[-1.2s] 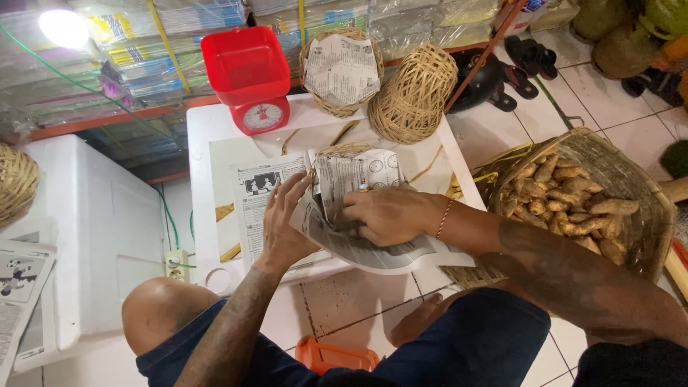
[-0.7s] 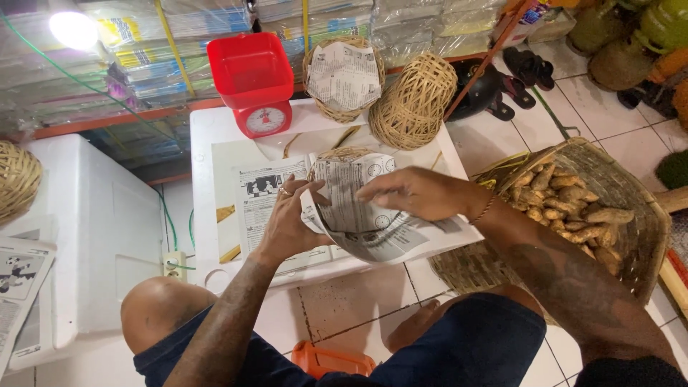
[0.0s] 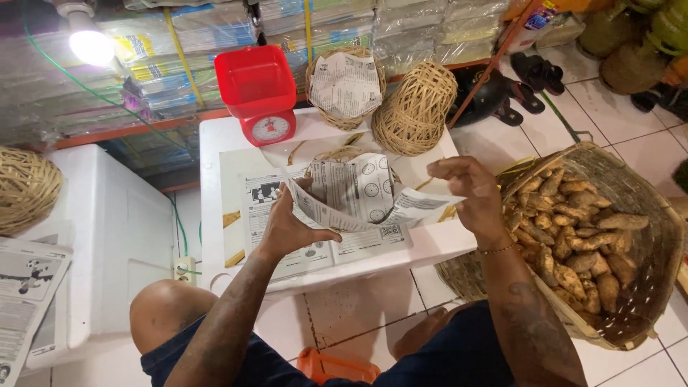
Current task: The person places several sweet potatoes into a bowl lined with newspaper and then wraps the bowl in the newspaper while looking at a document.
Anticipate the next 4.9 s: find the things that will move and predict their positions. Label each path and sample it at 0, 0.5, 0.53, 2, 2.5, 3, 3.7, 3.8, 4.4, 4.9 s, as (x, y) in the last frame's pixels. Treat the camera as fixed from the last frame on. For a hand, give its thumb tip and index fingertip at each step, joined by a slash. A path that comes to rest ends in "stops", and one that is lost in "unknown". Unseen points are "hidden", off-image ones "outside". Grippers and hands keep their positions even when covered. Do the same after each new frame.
newspaper sheet: (360, 204) (339, 190) (339, 190) (354, 200) (361, 199) (365, 191) (364, 188) (364, 189) (366, 194) (389, 172)
left hand: (338, 239)/(309, 182) (338, 228)/(307, 176) (336, 228)/(306, 177) (356, 197)/(302, 153) (333, 192)/(329, 167) (325, 188)/(335, 180) (320, 185)/(335, 192) (322, 186)/(335, 194) (321, 186)/(338, 186) (319, 190)/(334, 183)
right hand: (450, 193)/(442, 164) (358, 186)/(360, 182) (358, 183)/(361, 180) (323, 168)/(340, 171) (299, 181)/(314, 180) (316, 156)/(317, 158) (335, 151)/(336, 152) (336, 154)/(333, 150) (317, 175)/(287, 138) (309, 172)/(314, 178)

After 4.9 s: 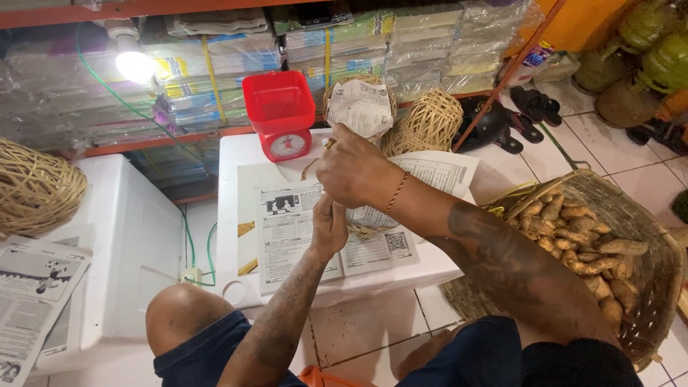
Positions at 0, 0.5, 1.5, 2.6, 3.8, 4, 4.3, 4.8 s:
newspaper sheet: (403, 183) (413, 185) (383, 190) (376, 191) (371, 187) (372, 189) (379, 185) (383, 182)
left hand: (336, 199)/(350, 193) (337, 202)/(345, 198) (328, 195)/(343, 195) (363, 205)/(353, 197) (351, 186)/(355, 193) stops
right hand: (332, 178)/(335, 185) (324, 190)/(333, 194) (474, 155)/(475, 150) (407, 198)/(438, 179) (405, 192)/(421, 157) (407, 191)/(417, 155) (410, 176)/(409, 151) (406, 180)/(455, 154)

